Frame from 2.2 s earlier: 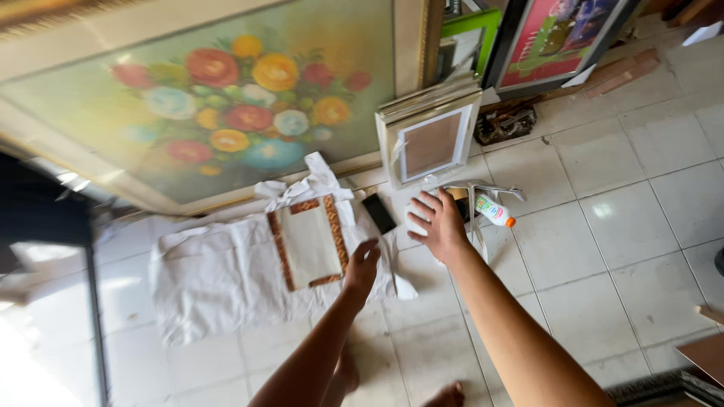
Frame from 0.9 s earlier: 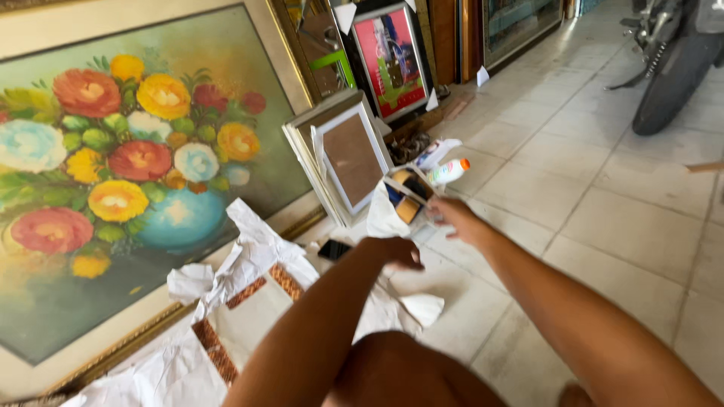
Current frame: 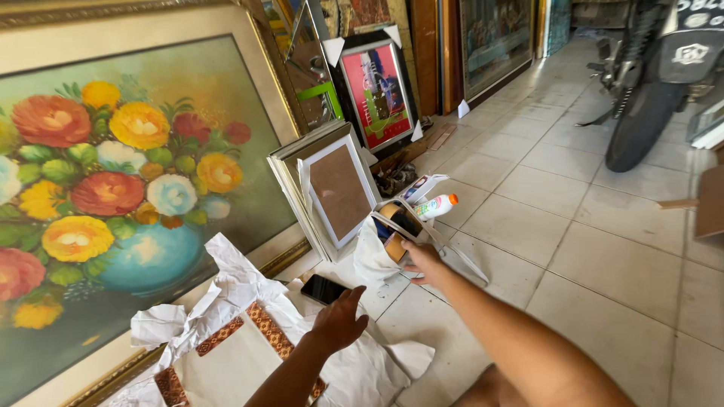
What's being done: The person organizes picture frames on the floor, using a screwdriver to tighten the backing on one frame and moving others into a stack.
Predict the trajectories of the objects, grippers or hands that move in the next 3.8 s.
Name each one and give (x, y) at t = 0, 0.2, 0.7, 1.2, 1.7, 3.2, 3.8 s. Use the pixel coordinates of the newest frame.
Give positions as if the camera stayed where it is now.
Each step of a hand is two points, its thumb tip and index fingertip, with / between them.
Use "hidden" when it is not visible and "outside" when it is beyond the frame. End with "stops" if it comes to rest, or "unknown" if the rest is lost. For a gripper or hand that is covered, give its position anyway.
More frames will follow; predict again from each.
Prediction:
white cloth tote bag: (382, 243) (382, 243) (397, 269) (397, 261) (400, 269) stops
brown tape roll: (396, 246) (394, 257) (449, 314) (436, 399) stops
black-handled scissors: hidden hidden hidden hidden hidden (415, 258) (446, 308)
left hand: (365, 317)/(364, 287) (374, 293)/(377, 257) (364, 290)/(358, 290) (405, 291)/(416, 271) (370, 260)/(383, 257) (372, 266)/(362, 260) (361, 254)/(360, 263)
right hand: (402, 241)/(405, 249) (391, 255)/(396, 261) (441, 284)/(444, 302) (441, 256)/(442, 234) (431, 265)/(432, 246) (409, 271)/(406, 261) (431, 278)/(437, 278)

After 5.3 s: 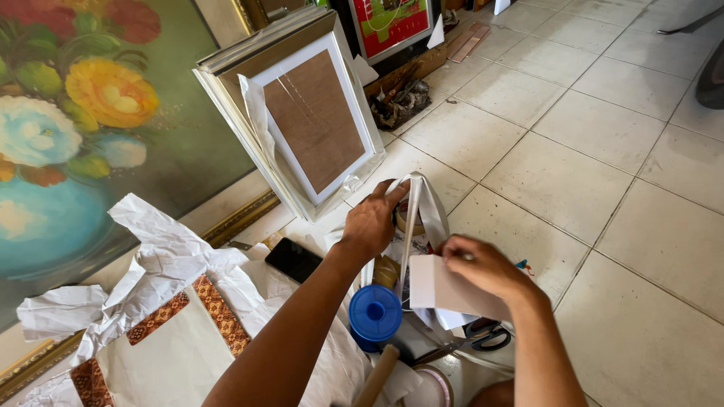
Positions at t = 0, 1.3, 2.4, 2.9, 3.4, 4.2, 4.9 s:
white cloth tote bag: (405, 220) (405, 232) (404, 234) (405, 231) (398, 233) (398, 233) (409, 237)
thin tape roll with red rim: hidden hidden hidden hidden hidden (526, 260) (623, 286)
tan packing tape roll: hidden hidden (370, 293) (364, 292) (436, 268) (451, 256) (538, 274)
glossy yellow tape roll: hidden hidden hidden hidden (385, 282) (385, 282) (401, 276)
blue plastic spool: (374, 317) (379, 331) (401, 303) stops
folded white cardboard: (452, 288) (492, 360) stops
left hand: (376, 220)/(408, 184) (391, 332)/(394, 303) (348, 308)/(331, 286) (380, 304)/(349, 278) (373, 326)/(365, 301) (428, 245)/(429, 245) (396, 259)/(396, 256)
right hand: (445, 265)/(439, 265) (424, 274)/(444, 276) (433, 272)/(442, 271) (429, 269)/(426, 254) (455, 249)/(446, 231) (533, 246)/(529, 245) (438, 247)/(439, 244)

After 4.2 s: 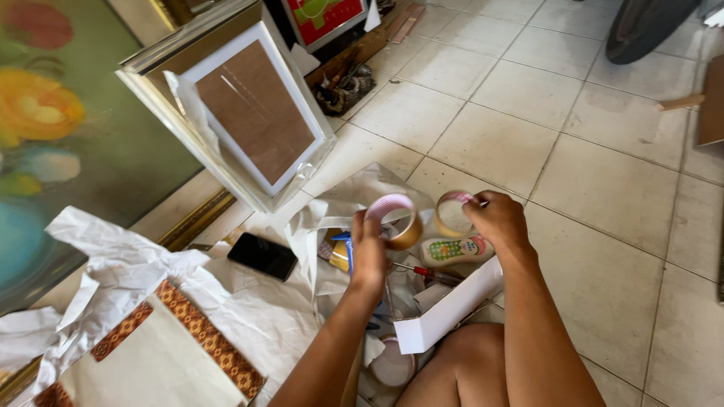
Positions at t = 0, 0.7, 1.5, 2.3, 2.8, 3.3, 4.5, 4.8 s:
thin tape roll with red rim: (456, 213) (510, 199) stops
tan packing tape roll: (394, 220) (467, 226) stops
glossy yellow tape roll: (340, 256) (356, 248) (371, 241) (357, 222) (434, 203) (474, 176) hidden hidden
orange-brown tape roll: hidden hidden hidden (387, 269) (382, 289) hidden (457, 190) (461, 189)
blue plastic spool: (348, 254) (348, 254) (414, 232) (432, 233) (417, 238) stops
left hand: (373, 214)/(376, 215) (345, 231)/(345, 228) (358, 252)/(358, 250) (366, 253)/(353, 209) (407, 236)/(435, 213) (380, 260)/(372, 252) (359, 205)/(354, 204) (376, 239)/(375, 229)
right hand: (471, 203)/(469, 203) (382, 215)/(383, 212) (425, 201)/(429, 201) (463, 180)/(455, 211) (427, 214)/(418, 209) (440, 174)/(470, 172) (429, 209)/(445, 173) (439, 204)/(452, 173)

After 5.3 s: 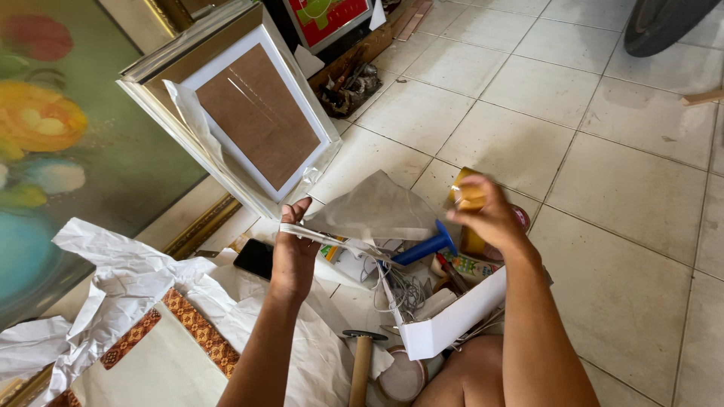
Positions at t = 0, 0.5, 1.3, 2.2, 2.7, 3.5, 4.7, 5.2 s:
white cloth tote bag: (368, 226) (353, 224) (343, 217) (332, 220) (333, 217) (340, 215) (335, 245) (335, 245)
orange-brown tape roll: (471, 199) (467, 191) (422, 171) stops
paper with batik border: (158, 364) (158, 364) (158, 364) (158, 364) (158, 364) (158, 364) (158, 364) outside
left hand: (287, 208)/(308, 201) (284, 228)/(287, 205) (295, 265)/(293, 261) (308, 283)/(314, 261) (320, 272)/(319, 241) (328, 271)/(327, 240) (175, 396)/(180, 365) (185, 357)/(193, 333)
right hand: (445, 218)/(464, 185) (449, 192)/(470, 178) (334, 236)/(323, 232) (324, 246)/(309, 243) (338, 222)/(338, 221) (334, 222)/(335, 224) (229, 334)/(248, 312) (199, 401)/(198, 383)

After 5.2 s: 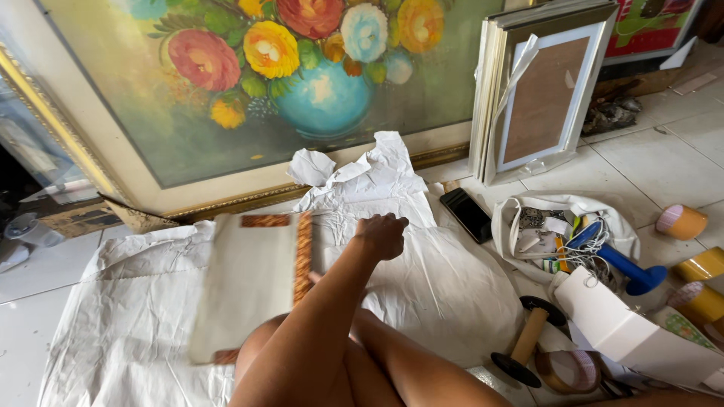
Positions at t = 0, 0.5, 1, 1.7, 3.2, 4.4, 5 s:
white cloth tote bag: (560, 232) (560, 232) (560, 232) (560, 232) (560, 232) (560, 232) (604, 212)
paper with batik border: (255, 288) (280, 245) stops
picture frame with wooden backing: (544, 99) (544, 99) (544, 99) (544, 99) (623, 207) (411, 263) (403, 255)
left hand: (399, 238)/(404, 227) (415, 296)/(407, 254) (464, 299)/(456, 264) (442, 126)/(455, 125) (443, 147)/(444, 147) (438, 294)/(435, 259) (434, 321)/(443, 273)
right hand: (357, 276)/(358, 265) (443, 285)/(444, 259) (495, 285)/(495, 262) (526, 97)/(533, 62) (660, 233)/(653, 226) (406, 333)/(394, 359) (540, 241)/(534, 235)

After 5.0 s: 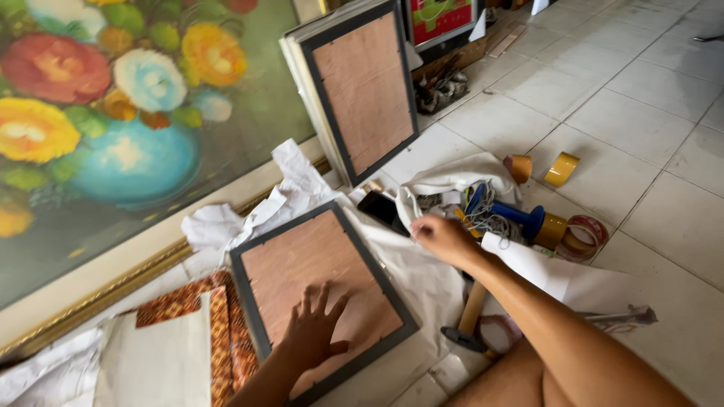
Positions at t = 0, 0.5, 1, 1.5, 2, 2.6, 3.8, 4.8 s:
left hand: (351, 349)/(345, 296) (394, 297)/(381, 273) (430, 223)/(419, 208) (429, 231)/(427, 216) (423, 227)/(424, 219) (429, 236)/(428, 218) (429, 228)/(429, 219) (389, 268)/(405, 260)
right hand: (416, 234)/(411, 230) (439, 242)/(428, 251) (439, 183)/(437, 182) (438, 174)/(441, 175) (433, 188)/(438, 187) (441, 170)/(447, 178) (436, 186)/(436, 193) (396, 271)/(389, 274)

